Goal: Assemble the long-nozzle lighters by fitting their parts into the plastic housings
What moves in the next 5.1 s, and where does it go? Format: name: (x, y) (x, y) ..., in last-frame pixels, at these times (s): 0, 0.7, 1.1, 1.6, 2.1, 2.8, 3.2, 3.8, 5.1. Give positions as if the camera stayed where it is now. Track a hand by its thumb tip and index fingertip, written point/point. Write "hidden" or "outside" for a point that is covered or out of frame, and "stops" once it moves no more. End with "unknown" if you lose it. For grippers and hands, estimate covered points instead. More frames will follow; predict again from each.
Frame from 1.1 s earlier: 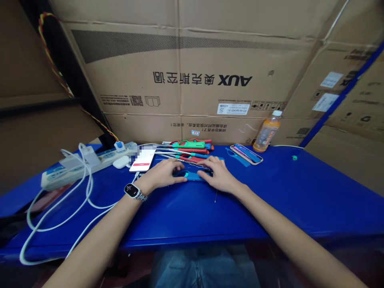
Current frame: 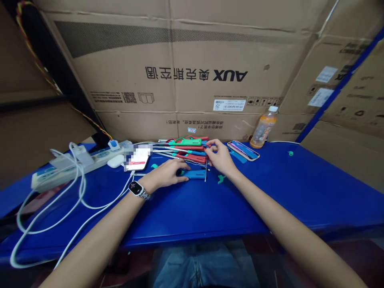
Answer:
blue long-nozzle lighter: (192, 174) (181, 174) (180, 174) (180, 174) (181, 173) (181, 173) (182, 173) (182, 172) (179, 173)
purple-handled screwdriver: (206, 162) (195, 164) (188, 150) (186, 152) (191, 152) stops
left hand: (189, 179)/(191, 170) (180, 176)/(182, 169) (187, 166)/(186, 170) (177, 163)/(179, 166) (181, 176)/(182, 171) (185, 168)/(185, 171) (187, 168)/(186, 172) (189, 175)/(189, 170) (198, 144)/(192, 144)
right hand: (207, 151)/(206, 147) (200, 150)/(202, 148) (188, 145)/(192, 140) (184, 151)/(185, 154) (188, 149)/(191, 152) (192, 146)/(195, 149) (191, 149)/(193, 151) (190, 150)/(194, 153) (184, 153)/(194, 156)

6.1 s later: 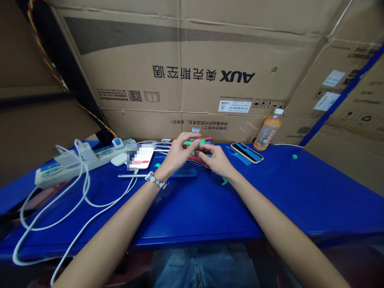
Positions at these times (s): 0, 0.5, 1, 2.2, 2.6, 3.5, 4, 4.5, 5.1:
purple-handled screwdriver: (201, 150) (201, 151) (200, 152) (200, 156) (200, 156) (202, 156) (204, 156) (208, 163) (200, 182)
left hand: (202, 142)/(202, 139) (200, 142)/(202, 143) (199, 143)/(201, 142) (200, 145)/(203, 145) (203, 143)/(199, 146) (198, 145)/(202, 141) (192, 177)/(193, 171) (185, 179)/(184, 167) (178, 170)/(181, 162)
right hand: (194, 152)/(194, 155) (195, 153)/(196, 157) (193, 155)/(192, 153) (194, 152)/(191, 150) (189, 152)/(195, 151) (196, 154)/(193, 148) (192, 153)/(204, 153) (197, 151)/(204, 154) (199, 167)/(197, 168)

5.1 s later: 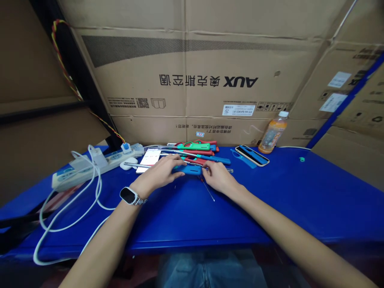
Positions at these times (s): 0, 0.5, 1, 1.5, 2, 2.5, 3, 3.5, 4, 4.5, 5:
blue long-nozzle lighter: (188, 170) (198, 137) (199, 139) (203, 139) stops
blue lighter housing half: (248, 162) (248, 162) (248, 162) (248, 162) (248, 162) (248, 162) (249, 154) (243, 154) (232, 157) (218, 171) (217, 175)
blue lighter housing half: hidden hidden hidden hidden hidden hidden hidden (245, 164) (238, 156) (230, 160) (234, 160)
left hand: (184, 173)/(187, 165) (192, 142)/(198, 134) (187, 140)/(192, 140) (210, 167)/(211, 168) (211, 169)/(212, 170) (235, 157)/(238, 155) (234, 157)/(234, 157) (236, 153)/(238, 148) (223, 150)/(225, 151) (205, 166)/(207, 167) (207, 170)/(207, 170)
right hand: (204, 170)/(202, 171) (203, 142)/(199, 136) (206, 140)/(203, 136) (222, 171)/(221, 171) (219, 161)/(218, 164) (251, 157)/(253, 151) (250, 157)/(248, 151) (250, 155)/(243, 153) (244, 160)/(239, 156) (233, 169)/(236, 160) (233, 168)/(237, 162)

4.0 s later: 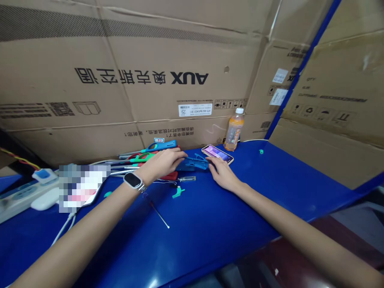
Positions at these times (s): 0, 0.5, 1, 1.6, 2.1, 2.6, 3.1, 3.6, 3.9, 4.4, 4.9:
purple-handled screwdriver: (155, 209) (155, 209) (155, 209) (155, 209) (155, 209) (155, 209) (162, 180) (152, 179) hidden hidden hidden
blue lighter housing half: (193, 165) (177, 187) (176, 192) (157, 201) (150, 204) (137, 191) (142, 196) (148, 211) stops
blue lighter housing half: (203, 160) (197, 166) (198, 166) (161, 171) hidden hidden hidden (163, 187) (153, 187) (160, 179) (166, 171)
left hand: (183, 158)/(187, 158) (162, 183)/(167, 182) (165, 187)/(167, 185) (149, 207)/(152, 195) (144, 212)/(145, 202) (134, 195)/(135, 185) (130, 202)/(132, 192) (135, 192)/(138, 188) (139, 191)/(142, 189) (137, 166)/(141, 166) (136, 172)/(143, 170)
right hand: (209, 164)/(204, 159) (199, 175)/(202, 163) (198, 175)/(202, 168) (161, 174)/(157, 171) (158, 171)/(153, 164) (156, 202)/(164, 197) (174, 183)/(174, 185) (163, 177)/(163, 176) (159, 193)/(163, 189) (163, 165)/(160, 164) (167, 171)/(163, 170)

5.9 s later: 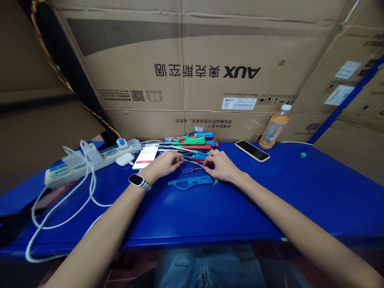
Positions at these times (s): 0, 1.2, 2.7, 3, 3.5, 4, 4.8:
clear fuel tank with wires and igniter: hidden (207, 166) (208, 163) (210, 165) (215, 169) (224, 174) (224, 176)
left hand: (182, 163)/(183, 164) (186, 159)/(186, 160) (185, 159)/(191, 158) (186, 160)/(192, 159) (193, 159)/(190, 160) (192, 160)/(191, 160) (192, 164)/(195, 163)
right hand: (204, 167)/(204, 167) (199, 162)/(200, 164) (202, 159)/(201, 160) (202, 160)/(204, 162) (201, 163)/(205, 163) (201, 162)/(203, 164) (203, 165)/(203, 168)

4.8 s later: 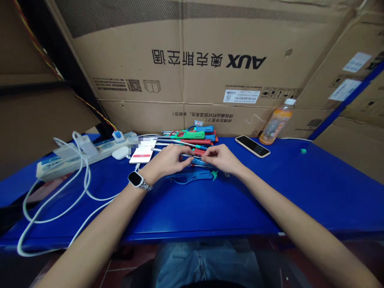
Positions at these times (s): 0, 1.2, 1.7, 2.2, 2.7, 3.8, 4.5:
clear fuel tank with wires and igniter: (224, 171) (207, 159) (204, 161) (203, 161) (205, 158) (207, 166) (203, 167)
left hand: (191, 158)/(195, 157) (194, 157)/(197, 150) (196, 162)/(196, 162) (197, 160)/(194, 160) (193, 151)/(195, 147) (180, 171)/(179, 170) (192, 171)/(193, 167)
right hand: (203, 159)/(203, 162) (198, 158)/(197, 158) (196, 161)/(193, 162) (196, 158)/(195, 159) (197, 159)/(192, 141) (201, 169)/(200, 167) (200, 170)/(197, 166)

